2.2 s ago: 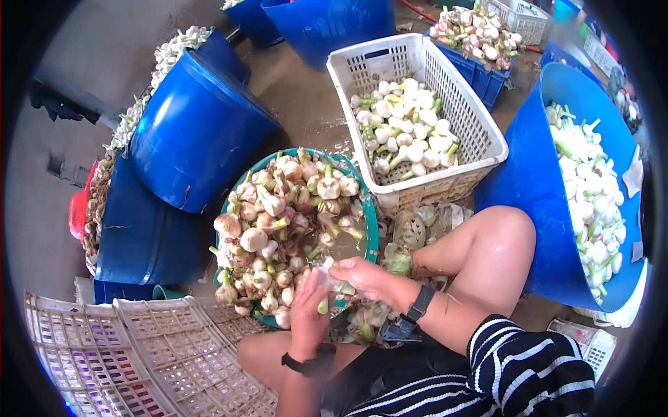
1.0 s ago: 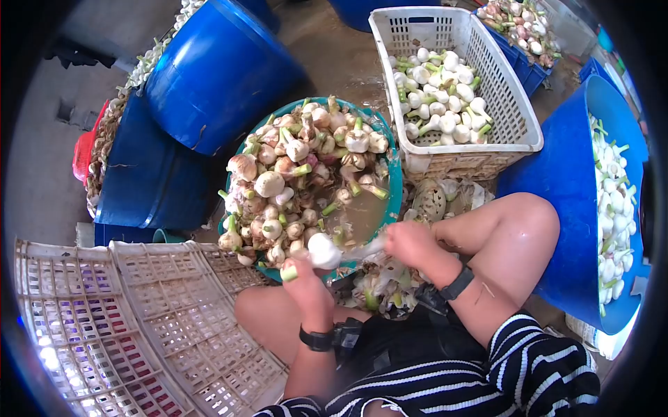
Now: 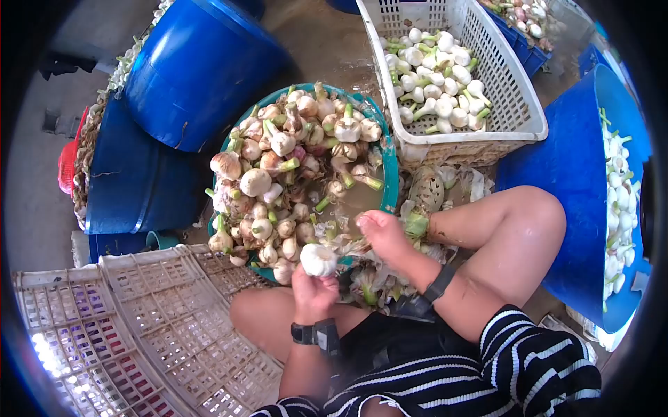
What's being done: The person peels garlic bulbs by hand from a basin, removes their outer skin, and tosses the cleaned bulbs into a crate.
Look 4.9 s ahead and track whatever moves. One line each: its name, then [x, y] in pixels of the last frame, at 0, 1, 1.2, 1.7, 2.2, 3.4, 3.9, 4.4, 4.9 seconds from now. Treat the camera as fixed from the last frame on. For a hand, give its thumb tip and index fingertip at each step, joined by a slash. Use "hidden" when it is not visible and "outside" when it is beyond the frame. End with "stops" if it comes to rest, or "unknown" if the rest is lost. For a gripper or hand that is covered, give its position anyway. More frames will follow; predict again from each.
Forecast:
garlic bulb with green stem: hidden [330, 236] [338, 235] [340, 249] [319, 242] hidden hidden hidden hidden
garlic bulb with green stem: hidden hidden hidden hidden hidden [327, 236] [334, 242] [348, 254] [327, 248]
left hand: [308, 247]/[322, 245] [321, 218]/[328, 225] [326, 219]/[332, 224] [343, 253]/[340, 230] [306, 246]/[308, 237] [301, 227]/[326, 224] [317, 236]/[332, 227] [354, 261]/[346, 237] [325, 258]/[311, 252]
right hand: [356, 228]/[353, 231] [342, 249]/[350, 252] [344, 250]/[351, 250] [353, 227]/[349, 232] [376, 277]/[376, 278] [329, 209]/[333, 203] [347, 257]/[355, 256] [353, 238]/[355, 246] [388, 229]/[396, 220]

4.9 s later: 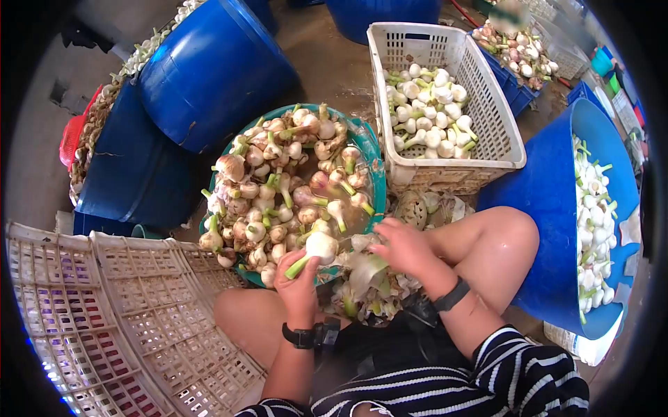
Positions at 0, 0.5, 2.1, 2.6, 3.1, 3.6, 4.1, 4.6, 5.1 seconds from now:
garlic bulb with green stem: hidden hidden hidden [317, 259] [340, 244] [303, 248] [313, 243] [320, 245] [311, 259]
left hand: [316, 257]/[305, 250] [334, 262]/[326, 259] [285, 237]/[295, 236] [308, 239]/[316, 235] [333, 260]/[332, 240] [288, 252]/[289, 248] [309, 256]/[302, 254] [322, 257]/[315, 255] [287, 257]/[303, 253]
right hand: [376, 237]/[383, 230] [351, 250]/[357, 253] [327, 215]/[334, 219] [328, 259]/[336, 267] [341, 232]/[336, 244] [370, 245]/[375, 236] [340, 247]/[345, 251] [337, 247]/[343, 256] [331, 268]/[327, 249]

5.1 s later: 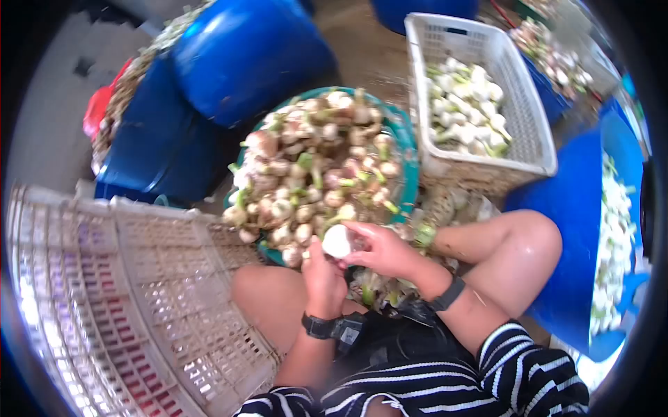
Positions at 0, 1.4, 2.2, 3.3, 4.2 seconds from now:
garlic bulb with green stem: hidden hidden hidden [348, 243] [326, 246]
left hand: [314, 236]/[330, 234] [324, 230]/[326, 232] [327, 241]/[337, 248] [344, 264]/[342, 261] [304, 239]/[319, 237]
right hand: [357, 251]/[355, 232] [371, 194]/[369, 191] [354, 237]/[362, 242] [359, 228]/[357, 232] [360, 250]/[369, 252]

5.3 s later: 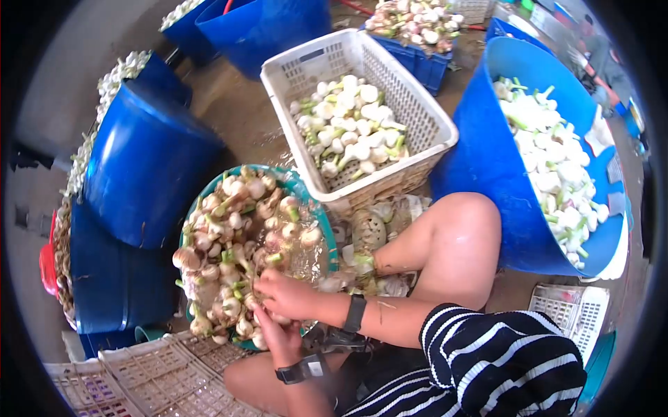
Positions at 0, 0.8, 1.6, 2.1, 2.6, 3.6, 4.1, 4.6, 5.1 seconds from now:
garlic bulb with green stem: [278, 311] [296, 312] [266, 322] [267, 320] [263, 310] hidden hidden hidden hidden
garlic bulb with green stem: hidden hidden hidden hidden hidden [277, 304] [294, 294] [267, 310] [271, 312]
left hand: [252, 304]/[272, 298] [297, 312]/[287, 293] [252, 322]/[263, 316] [256, 316]/[263, 311] [243, 302]/[257, 296] [258, 295]/[265, 286] [295, 314]/[294, 297] [272, 319]/[261, 316] [271, 320]/[259, 318]
right hand: [268, 298]/[264, 286] [299, 302]/[306, 307] [340, 290]/[345, 284] [325, 308]/[336, 299] [312, 294]/[313, 288] [285, 293]/[287, 304] [294, 284]/[299, 293] [330, 269]/[335, 263] [324, 276]/[331, 275]

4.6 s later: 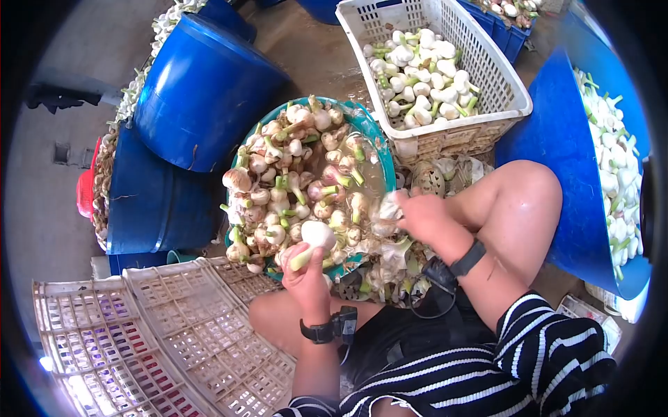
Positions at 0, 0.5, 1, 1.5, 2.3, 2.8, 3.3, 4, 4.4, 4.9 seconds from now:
garlic bulb with green stem: [316, 238] [320, 241] [327, 238] [320, 257] hidden hidden hidden hidden hidden hidden
garlic bulb with green stem: hidden hidden hidden hidden [330, 229] [328, 235] [347, 224] [319, 252] [307, 179] hidden
left hand: [319, 249]/[308, 244] [318, 249]/[306, 245] [325, 248]/[317, 247] [303, 246]/[316, 240] [314, 213]/[324, 217] [312, 226]/[324, 220] [343, 243]/[340, 226] [295, 238]/[311, 237] [259, 203]/[295, 178] [298, 197]/[315, 207]
right hand: [389, 209]/[395, 204] [382, 214]/[389, 215] [367, 218]/[372, 218] [345, 217]/[351, 227] [336, 233]/[346, 239] [337, 232]/[338, 240] [355, 207]/[343, 219] [374, 243]/[388, 227] [357, 203]/[358, 194] [325, 218]/[336, 219]

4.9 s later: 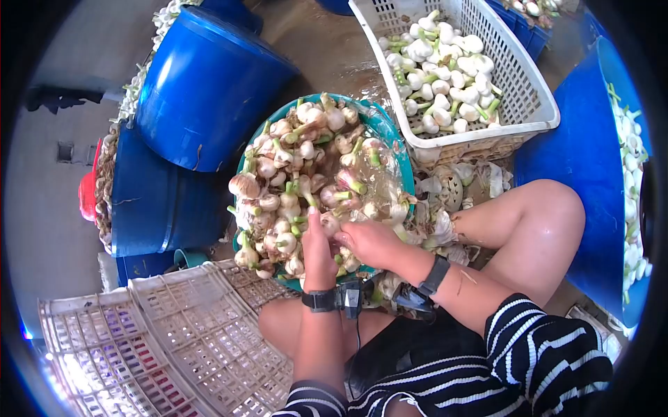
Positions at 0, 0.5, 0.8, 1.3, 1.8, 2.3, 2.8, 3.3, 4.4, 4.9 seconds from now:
garlic bulb with green stem: [329, 226] [333, 248] [358, 253] [317, 257] outside hidden hidden hidden hidden hidden
garlic bulb with long green stem: hidden hidden hidden hidden hidden [331, 230] [344, 251] [351, 251] [347, 250] [360, 248]
left hand: [311, 210]/[329, 219] [317, 235]/[331, 224] [351, 261]/[353, 241] [296, 251]/[313, 248] [282, 218]/[294, 147] [310, 225]/[326, 211] [330, 243]/[339, 223] [332, 244]/[336, 218] [343, 264]/[334, 262] [368, 269]/[359, 269]
right hand: [340, 234]/[351, 233] [346, 242]/[349, 253] [358, 231]/[359, 245] [445, 198]/[430, 196] [372, 184]/[372, 180] [345, 220]/[348, 223] [357, 247]/[358, 260] [368, 245]/[369, 259] [430, 200]/[425, 210] [390, 249]/[403, 252]

